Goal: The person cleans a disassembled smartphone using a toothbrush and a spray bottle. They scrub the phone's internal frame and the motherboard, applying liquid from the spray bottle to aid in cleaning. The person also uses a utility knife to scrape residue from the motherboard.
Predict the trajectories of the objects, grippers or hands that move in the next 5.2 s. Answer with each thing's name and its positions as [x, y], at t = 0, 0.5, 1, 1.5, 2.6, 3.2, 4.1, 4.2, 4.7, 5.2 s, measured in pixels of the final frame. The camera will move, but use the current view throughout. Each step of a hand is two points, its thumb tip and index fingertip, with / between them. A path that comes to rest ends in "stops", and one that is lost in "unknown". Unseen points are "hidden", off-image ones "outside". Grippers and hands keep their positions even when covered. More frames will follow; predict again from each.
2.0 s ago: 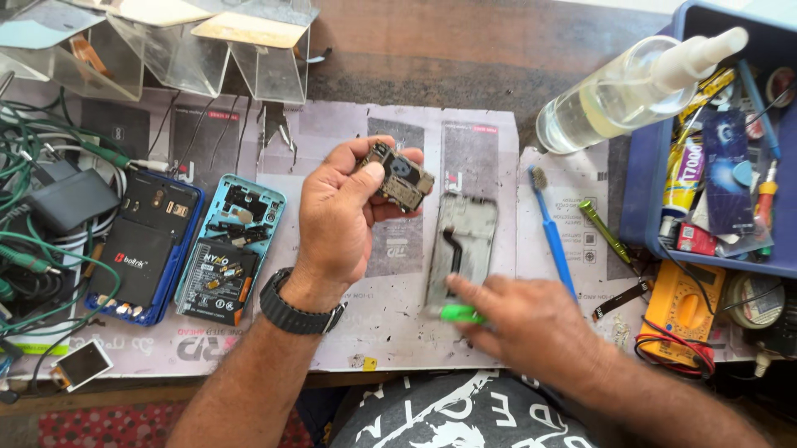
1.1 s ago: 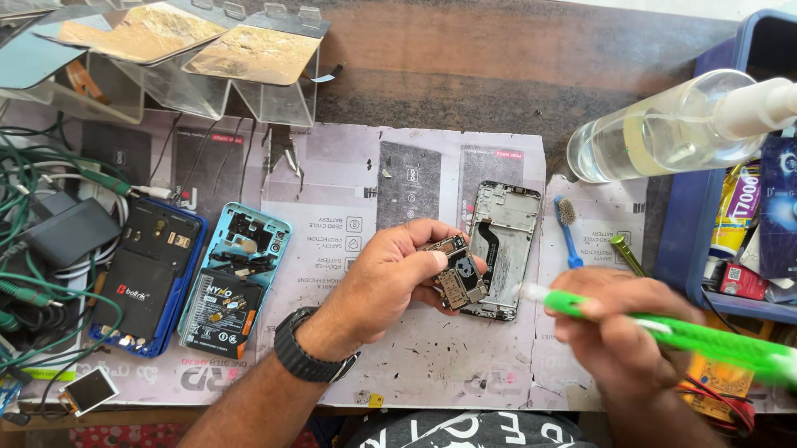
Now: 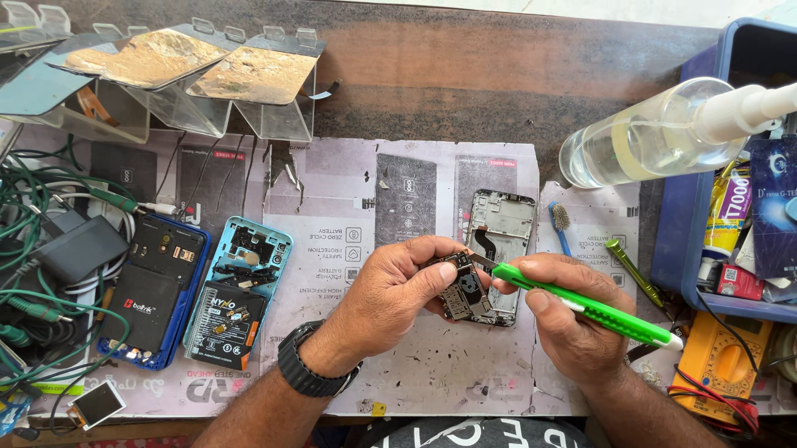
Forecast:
green utility knife: [582, 306] [579, 304] [571, 309] [567, 269] [560, 263] [560, 262] [566, 317] [556, 321] [558, 302] [560, 307]
left hand: [452, 267]/[475, 261] [449, 264]/[474, 259] [451, 262]/[471, 253] [450, 263]/[471, 255] [454, 264]/[472, 254] [453, 275]/[473, 256] [464, 290]/[489, 262] [466, 291]/[487, 263] [472, 301]/[485, 278] [470, 302]/[481, 268]
right hand: [535, 299]/[527, 271] [530, 294]/[523, 265] [522, 295]/[515, 269] [541, 270]/[521, 251] [541, 262]/[518, 249] [541, 262]/[518, 249] [496, 310]/[538, 276] [488, 301]/[530, 283] [492, 298]/[537, 269] [494, 299]/[541, 271]

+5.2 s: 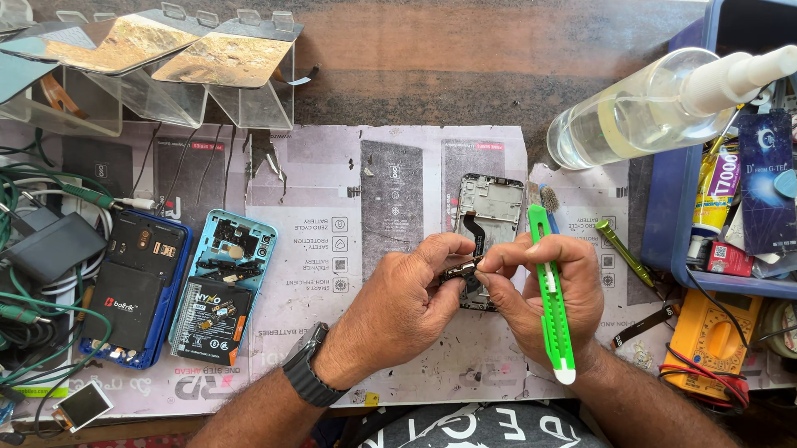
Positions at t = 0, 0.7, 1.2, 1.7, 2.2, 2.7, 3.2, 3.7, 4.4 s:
smartphone motherboard: [461, 274] [463, 268] [465, 260] [468, 271] [474, 281] [474, 277] [463, 251] [470, 259] [465, 259]
green utility knife: [549, 286] [552, 287] [543, 280] [543, 287] [556, 287] [555, 282] [537, 301] [531, 302] [546, 281]
left hand: [458, 283]/[469, 249] [462, 280]/[466, 255] [463, 274]/[471, 247] [461, 283]/[468, 248] [458, 285]/[472, 247] [456, 282]/[474, 244] [458, 267]/[459, 233] [464, 274]/[465, 252] [461, 273]/[467, 247]
right hand: [483, 280]/[530, 250] [486, 279]/[536, 253] [483, 272]/[538, 261] [482, 273]/[539, 264] [502, 282]/[547, 253] [499, 279]/[543, 247] [475, 280]/[528, 275] [475, 274]/[524, 280] [486, 262]/[535, 248]

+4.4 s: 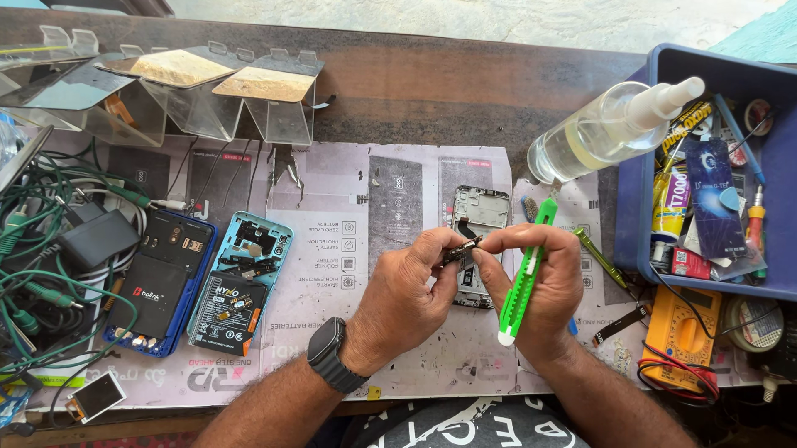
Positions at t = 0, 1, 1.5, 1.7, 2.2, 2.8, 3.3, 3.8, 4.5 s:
smartphone motherboard: [458, 251] [464, 252] [460, 250] [460, 251] [467, 261] [473, 268] [473, 269] [474, 268] [456, 250]
green utility knife: [528, 268] [529, 264] [526, 263] [527, 263] [532, 264] [539, 252] [542, 257] [552, 255] [561, 280]
small copper-coloured phone component: hidden hidden [465, 241] [462, 241] [467, 243] [474, 243] [473, 244] [477, 243] [457, 226]
left hand: [456, 265]/[460, 239] [457, 263]/[461, 248] [454, 262]/[457, 252] [457, 262]/[457, 248] [457, 262]/[459, 245] [458, 265]/[463, 243] [458, 267]/[463, 244] [458, 266]/[462, 243] [440, 253]/[443, 229]
right hand: [476, 256]/[518, 238] [479, 255]/[521, 235] [476, 252]/[517, 233] [476, 255]/[518, 235] [481, 258]/[523, 233] [490, 252]/[524, 220] [490, 255]/[530, 224] [497, 252]/[542, 223] [546, 274]/[546, 233]

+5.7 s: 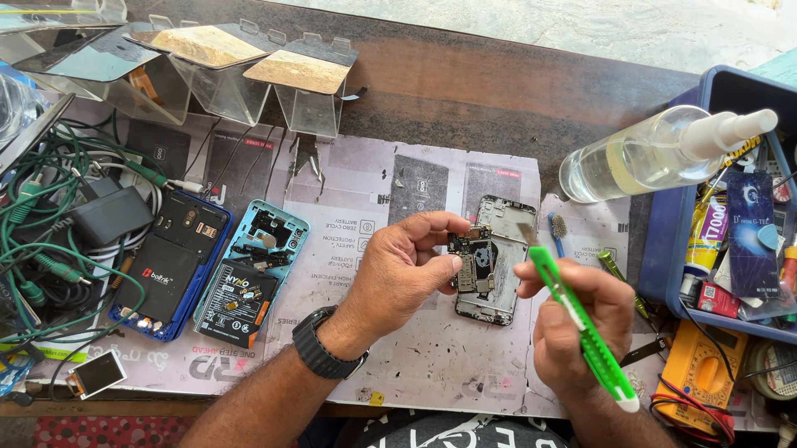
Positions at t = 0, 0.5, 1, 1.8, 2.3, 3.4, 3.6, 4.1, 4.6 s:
smartphone motherboard: [472, 260] [464, 252] [466, 253] [467, 253] [465, 254] [466, 255] [466, 255] [470, 261] [485, 275]
green utility knife: [579, 321] [538, 325] [542, 311] [536, 313] [525, 321] [519, 326] [519, 327] [560, 330] [554, 290]
small copper-coloured phone component: [477, 234] [470, 225] [473, 225] [472, 225] [470, 227] [471, 228] [471, 229] [474, 233] [491, 252]
left hand: [457, 262]/[471, 229] [449, 255]/[461, 222] [451, 258]/[462, 223] [452, 257]/[462, 222] [451, 257]/[460, 225] [451, 257]/[459, 224] [451, 257]/[459, 224] [453, 262]/[464, 229] [468, 279]/[486, 248]
right hand: [546, 296]/[565, 271] [498, 301]/[504, 283] [509, 302]/[503, 282] [501, 304]/[494, 285] [486, 304]/[483, 291] [481, 308]/[478, 295] [479, 306]/[477, 293] [521, 293]/[529, 282] [498, 271]/[530, 257]

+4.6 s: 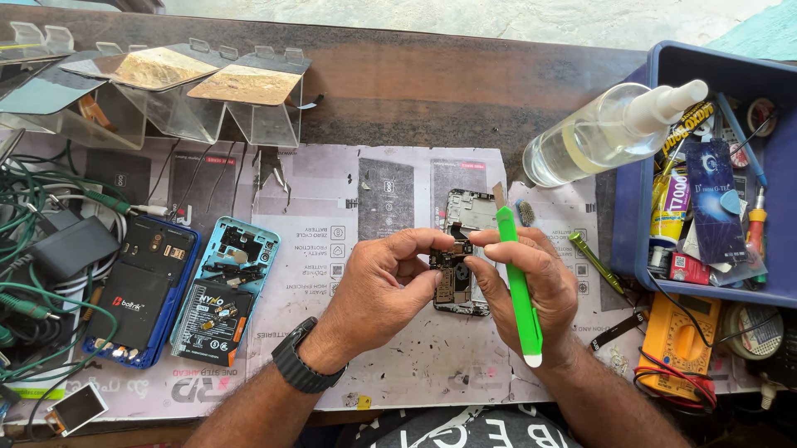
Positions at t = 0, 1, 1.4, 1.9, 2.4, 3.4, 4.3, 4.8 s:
smartphone motherboard: [452, 271] [449, 272] [384, 216] [339, 190] [388, 223] [458, 285] [458, 267] [455, 264]
green utility knife: [518, 280] [540, 288] [516, 324] [417, 376] [534, 436] [521, 382] stops
small copper-coloured phone component: [458, 248] [470, 250] [454, 250] [403, 266] [395, 271] stops
left hand: [438, 277]/[452, 245] [429, 276]/[436, 225] [369, 223]/[357, 184] [325, 201]/[300, 164] [374, 224]/[366, 183] [438, 287]/[444, 227] [433, 270]/[438, 229] [427, 260]/[433, 224]
right hand: [465, 266]/[491, 249] [487, 270]/[520, 255] [468, 276]/[492, 262] [405, 296]/[410, 286] [514, 355]/[519, 340] [488, 302]/[485, 261] [481, 275]/[466, 255] [478, 270]/[463, 254]

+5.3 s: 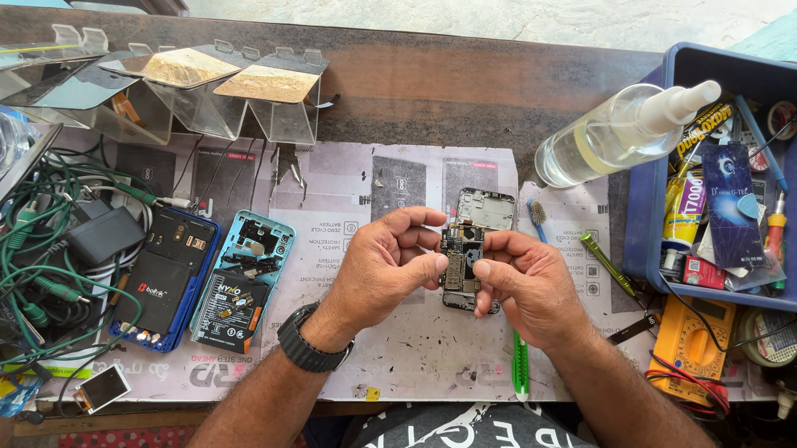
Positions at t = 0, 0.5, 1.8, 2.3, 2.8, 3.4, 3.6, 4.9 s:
smartphone motherboard: [462, 258] [467, 263] [473, 266] [473, 266] [474, 268] [457, 264] [451, 264] [440, 253]
left hand: [441, 263]/[445, 222] [449, 266]/[452, 240] [454, 269]/[456, 241] [452, 268]/[455, 240] [451, 268]/[454, 240] [447, 266]/[458, 230] [448, 265]/[458, 234] [435, 256]/[447, 226]
right hand: [485, 266]/[470, 248] [484, 280]/[486, 269] [485, 284]/[491, 272] [485, 283]/[491, 272] [491, 283]/[495, 274] [485, 264]/[481, 244] [481, 265]/[477, 246] [607, 289]/[630, 276]

